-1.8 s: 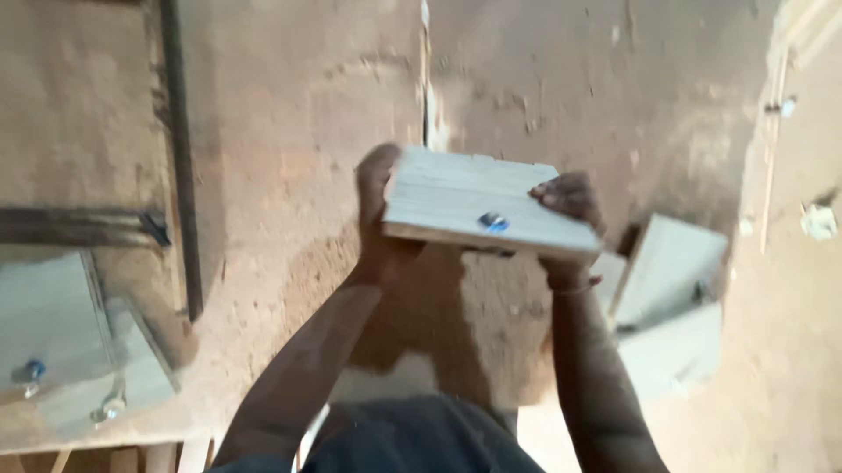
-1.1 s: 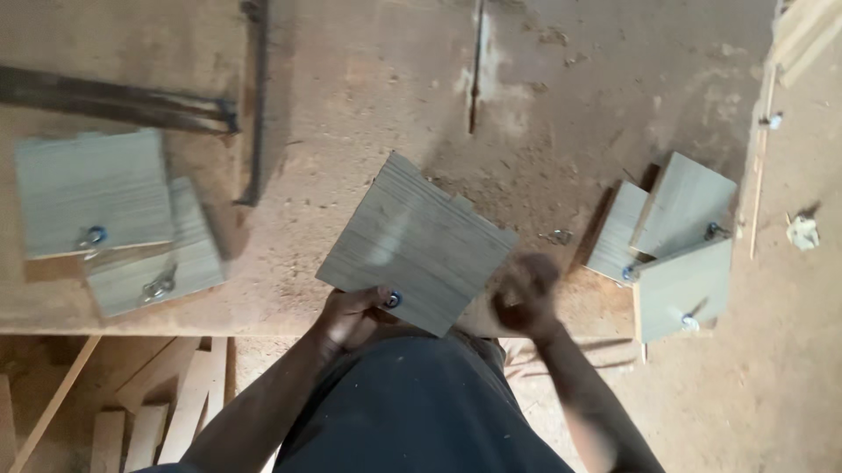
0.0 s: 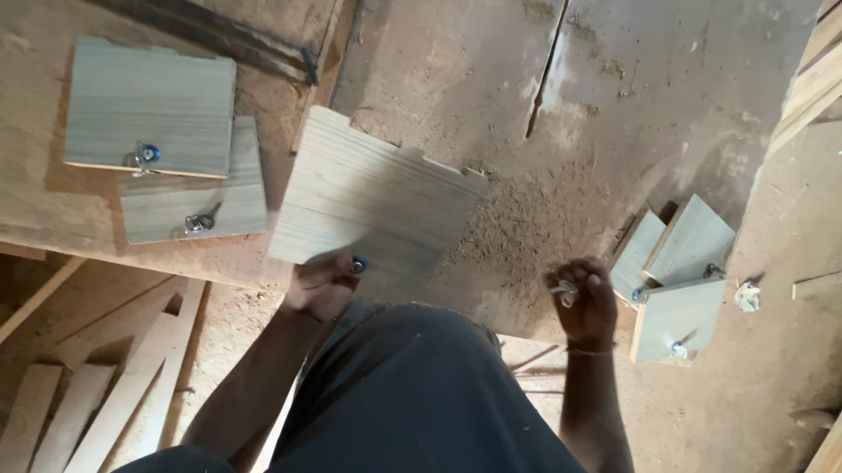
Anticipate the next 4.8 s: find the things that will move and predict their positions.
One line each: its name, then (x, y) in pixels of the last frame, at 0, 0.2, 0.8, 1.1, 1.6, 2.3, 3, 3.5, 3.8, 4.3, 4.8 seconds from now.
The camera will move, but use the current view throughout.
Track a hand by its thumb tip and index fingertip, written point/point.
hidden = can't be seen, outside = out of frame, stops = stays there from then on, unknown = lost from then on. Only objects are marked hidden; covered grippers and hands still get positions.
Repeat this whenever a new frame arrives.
grey wood-grain panel with lock: (372, 204) (363, 193) (364, 155) (353, 157) (338, 141) (370, 162) (128, 53) (94, 65) (72, 72) (35, 85) (35, 85)
grey wood-grain panel with lock: (678, 322) (678, 322) (678, 322) (678, 322) (678, 322) (678, 322) (678, 322) (678, 322) (649, 300) (636, 322) (480, 292)
small metal keys on a ring: (566, 292) (499, 259) (381, 236) (373, 235) (370, 237) hidden hidden hidden hidden hidden (17, 120)
small metal keys on a ring: (679, 349) (679, 349) (679, 349) (679, 349) (679, 349) (679, 349) (679, 349) (679, 349) (657, 332) (642, 358) hidden
left hand: (356, 265)/(355, 248) (343, 249)/(348, 227) (336, 232)/(352, 242) (345, 240)/(358, 232) (322, 221)/(334, 235) (329, 225)/(346, 219) (62, 35)/(101, 31) (198, 160)/(208, 148) (265, 201)/(275, 190) (406, 230)/(408, 221) (506, 398)/(522, 390)
right hand: (590, 283)/(587, 271) (499, 259)/(493, 249) (383, 240)/(391, 238) (365, 239)/(374, 239) (357, 256)/(362, 257) (349, 255)/(346, 253) (480, 291)/(484, 271) (631, 281)/(680, 286) (666, 301)/(661, 321) (657, 333)/(646, 318) (510, 327)/(500, 332)

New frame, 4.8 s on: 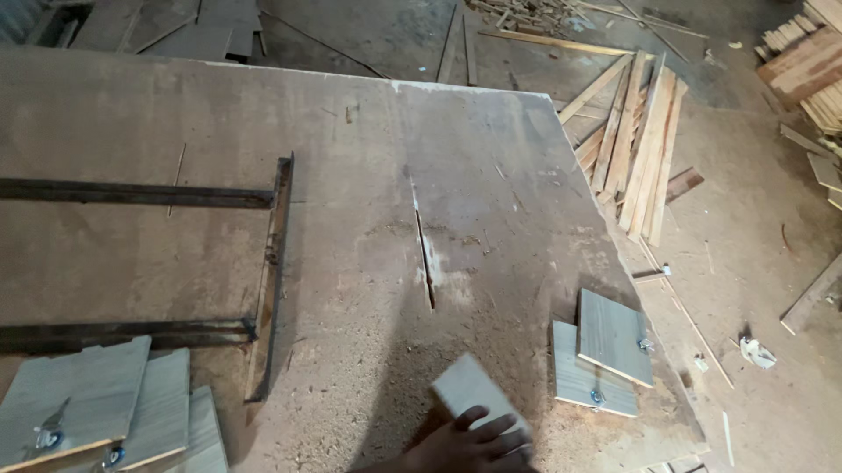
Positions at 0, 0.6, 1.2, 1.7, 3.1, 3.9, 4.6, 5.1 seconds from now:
grey wood-grain panel with lock: (476, 398) (422, 426) (438, 402) (488, 306) (448, 216) (439, 203) (440, 192) (431, 210)
small metal keys on a ring: hidden hidden (516, 426) (523, 453) stops
left hand: (511, 467)/(519, 451) (460, 465)/(457, 457) (464, 443)/(471, 439) (457, 341)/(453, 324) (417, 258)/(418, 241) (431, 239)/(419, 228) (421, 214)/(416, 210) (412, 244)/(407, 241)
right hand: (513, 418)/(509, 428) (481, 437)/(488, 448) (520, 396)/(531, 406) (504, 352)/(511, 327) (474, 252)/(473, 245) (470, 240)/(475, 237) (470, 215)/(473, 214) (466, 237)/(463, 237)

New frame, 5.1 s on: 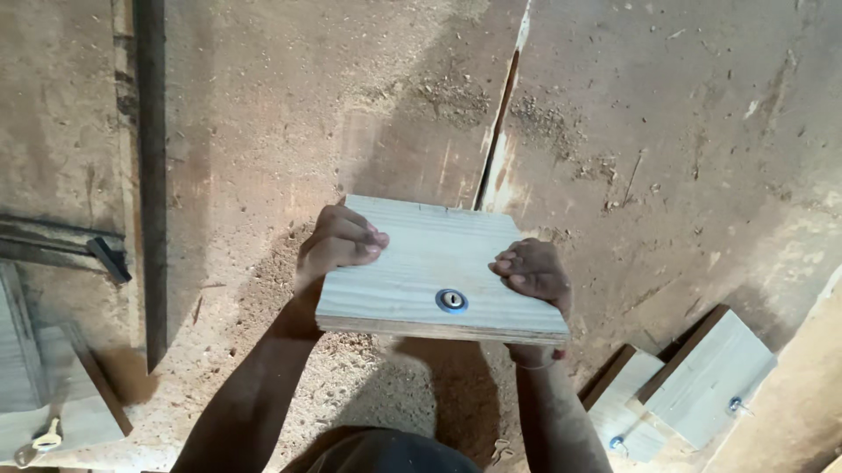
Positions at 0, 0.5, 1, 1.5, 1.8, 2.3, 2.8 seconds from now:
grey wood-grain panel with lock: (438, 267) (436, 262) (464, 258) (471, 251) (479, 250) (483, 243) (469, 266)
left hand: (386, 265)/(376, 253) (390, 272)/(368, 245) (393, 228)/(379, 223) (415, 254)/(401, 242) (431, 263)/(409, 231) (431, 238)/(421, 227) (440, 241)/(418, 219)
right hand: (523, 296)/(517, 280) (520, 296)/(529, 272) (530, 296)/(558, 261) (573, 319)/(547, 257) (568, 295)/(558, 247) (575, 295)/(563, 239) (552, 298)/(549, 251)

